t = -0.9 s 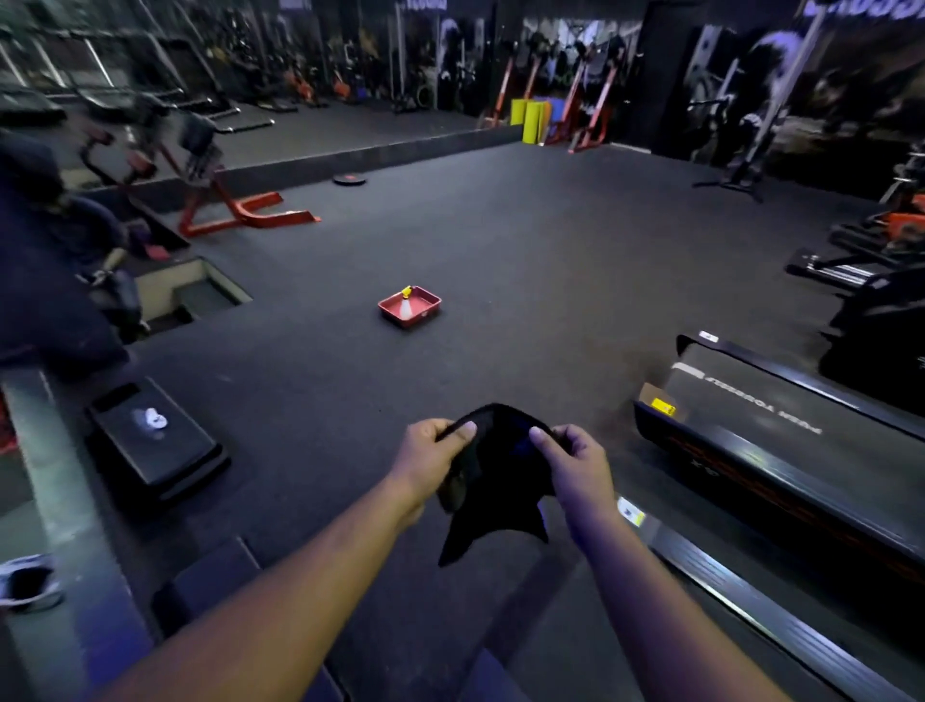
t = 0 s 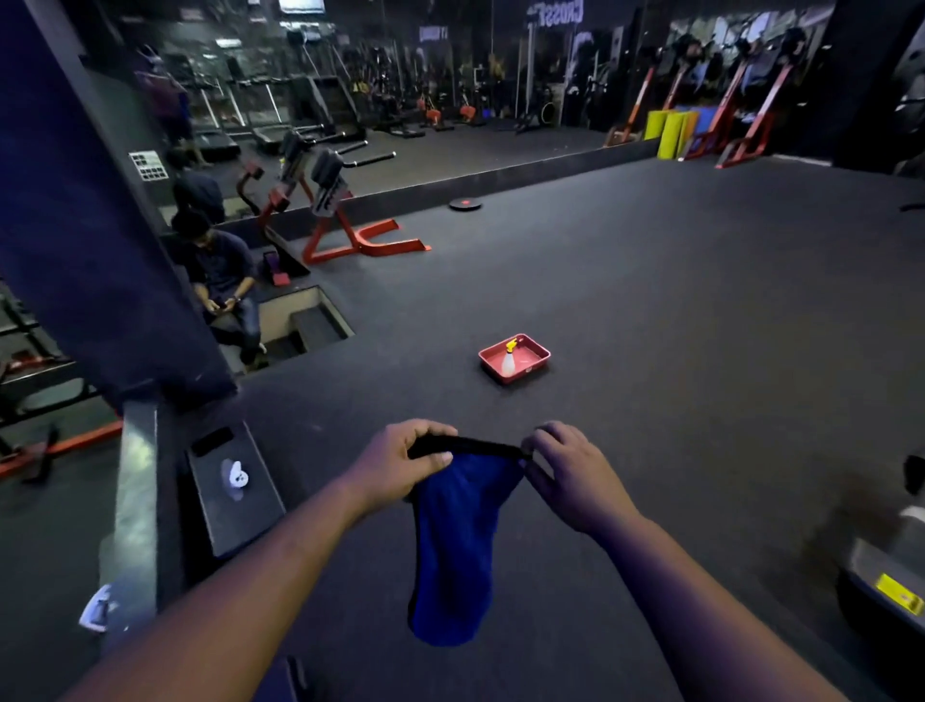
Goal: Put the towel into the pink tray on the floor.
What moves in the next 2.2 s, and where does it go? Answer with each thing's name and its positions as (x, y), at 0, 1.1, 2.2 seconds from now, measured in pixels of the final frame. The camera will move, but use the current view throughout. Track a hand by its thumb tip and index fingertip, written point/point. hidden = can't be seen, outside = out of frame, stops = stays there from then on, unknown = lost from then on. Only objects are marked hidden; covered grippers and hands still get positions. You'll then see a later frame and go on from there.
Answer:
blue towel: (460, 528) (523, 273) (531, 258)
left hand: (450, 445)/(459, 426) (516, 261)/(508, 258) (521, 255)/(520, 258)
right hand: (523, 453)/(528, 446) (532, 260)/(531, 257) (543, 251)/(538, 253)

